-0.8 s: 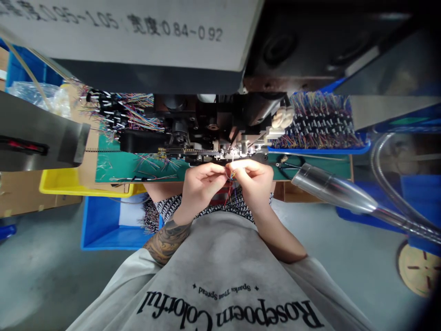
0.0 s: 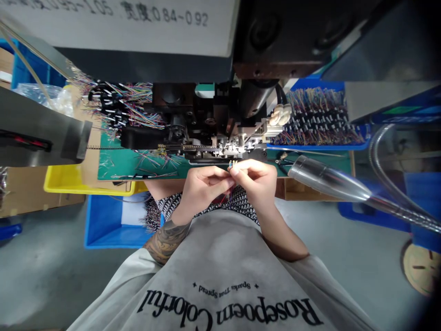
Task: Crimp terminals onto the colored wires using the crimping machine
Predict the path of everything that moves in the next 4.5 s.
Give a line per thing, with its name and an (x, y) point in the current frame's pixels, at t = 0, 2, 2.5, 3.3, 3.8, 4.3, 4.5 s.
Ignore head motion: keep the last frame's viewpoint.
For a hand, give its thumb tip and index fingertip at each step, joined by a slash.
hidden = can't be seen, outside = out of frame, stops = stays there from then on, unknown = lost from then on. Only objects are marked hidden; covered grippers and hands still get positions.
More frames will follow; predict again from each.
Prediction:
colored wire bundle with black sleeve: (134, 177) (147, 176) (145, 178) (224, 199) (226, 193) (221, 168) (223, 166)
left hand: (237, 183)/(234, 179) (148, 174)/(144, 168) (152, 174)/(151, 172) (226, 193)/(229, 193) (229, 193)/(228, 192) (230, 172)/(226, 171) (229, 169)/(225, 168)
right hand: (231, 168)/(230, 172) (388, 115)/(374, 131) (371, 118)/(376, 132) (227, 184)/(223, 183) (226, 168)/(227, 172) (226, 163)/(223, 164) (230, 158)/(226, 165)

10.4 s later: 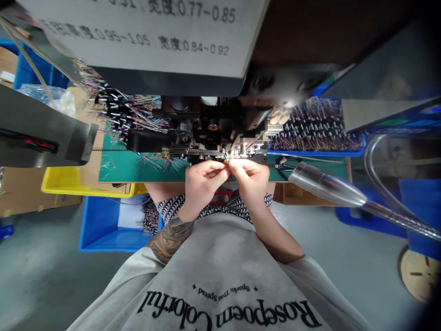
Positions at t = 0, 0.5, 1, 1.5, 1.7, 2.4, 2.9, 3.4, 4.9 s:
left hand: (231, 170)/(229, 170) (233, 173)/(229, 174) (229, 170)/(226, 172) (227, 168)/(225, 169) (227, 168)/(224, 169) (233, 175)/(229, 172) (234, 173)/(229, 172) (234, 175)/(228, 170) (137, 169)/(141, 160)
right hand: (231, 161)/(226, 165) (230, 159)/(231, 172) (229, 156)/(229, 170) (229, 156)/(228, 169) (227, 159)/(224, 167) (230, 157)/(226, 163) (233, 158)/(229, 167) (231, 167)/(227, 164) (390, 120)/(375, 139)

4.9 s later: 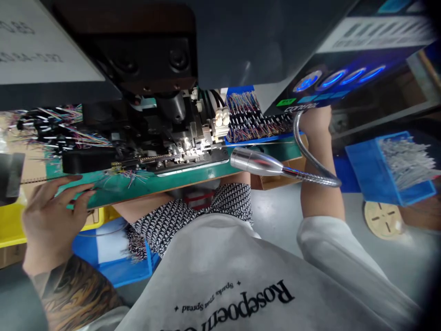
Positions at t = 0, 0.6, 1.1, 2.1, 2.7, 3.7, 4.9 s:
colored wire bundle with black sleeve: (86, 190) (191, 191) (196, 188) (193, 183) (192, 182) (193, 185) (196, 188)
left hand: (95, 193)/(96, 182) (194, 193)/(194, 193) (199, 194)/(199, 187) (195, 188)/(188, 183) (195, 186)/(189, 181) (197, 189)/(194, 185) (199, 193)/(192, 184)
right hand: (316, 100)/(310, 117) (206, 176)/(203, 175) (190, 173)/(193, 178) (198, 179)/(198, 179) (200, 178)/(199, 179) (202, 174)/(198, 173) (192, 180)/(196, 185)

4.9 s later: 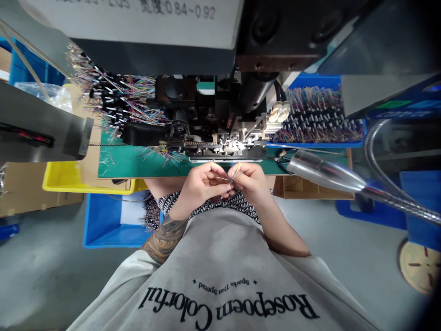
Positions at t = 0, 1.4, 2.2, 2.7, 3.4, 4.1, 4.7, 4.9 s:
colored wire bundle with black sleeve: (229, 181) (225, 167) (227, 162) stops
left hand: (232, 187)/(224, 176) (231, 169)/(229, 168) (230, 163)/(227, 165) (228, 161)/(226, 163) (229, 162)/(225, 163) (228, 162)/(225, 163) (230, 166)/(227, 165) (231, 167)/(226, 166)
right hand: (228, 172)/(229, 179) (226, 158)/(225, 159) (232, 152)/(236, 173) (231, 150)/(224, 160) (231, 150)/(224, 158) (232, 149)/(225, 155) (230, 154)/(225, 161) (232, 153)/(228, 165)

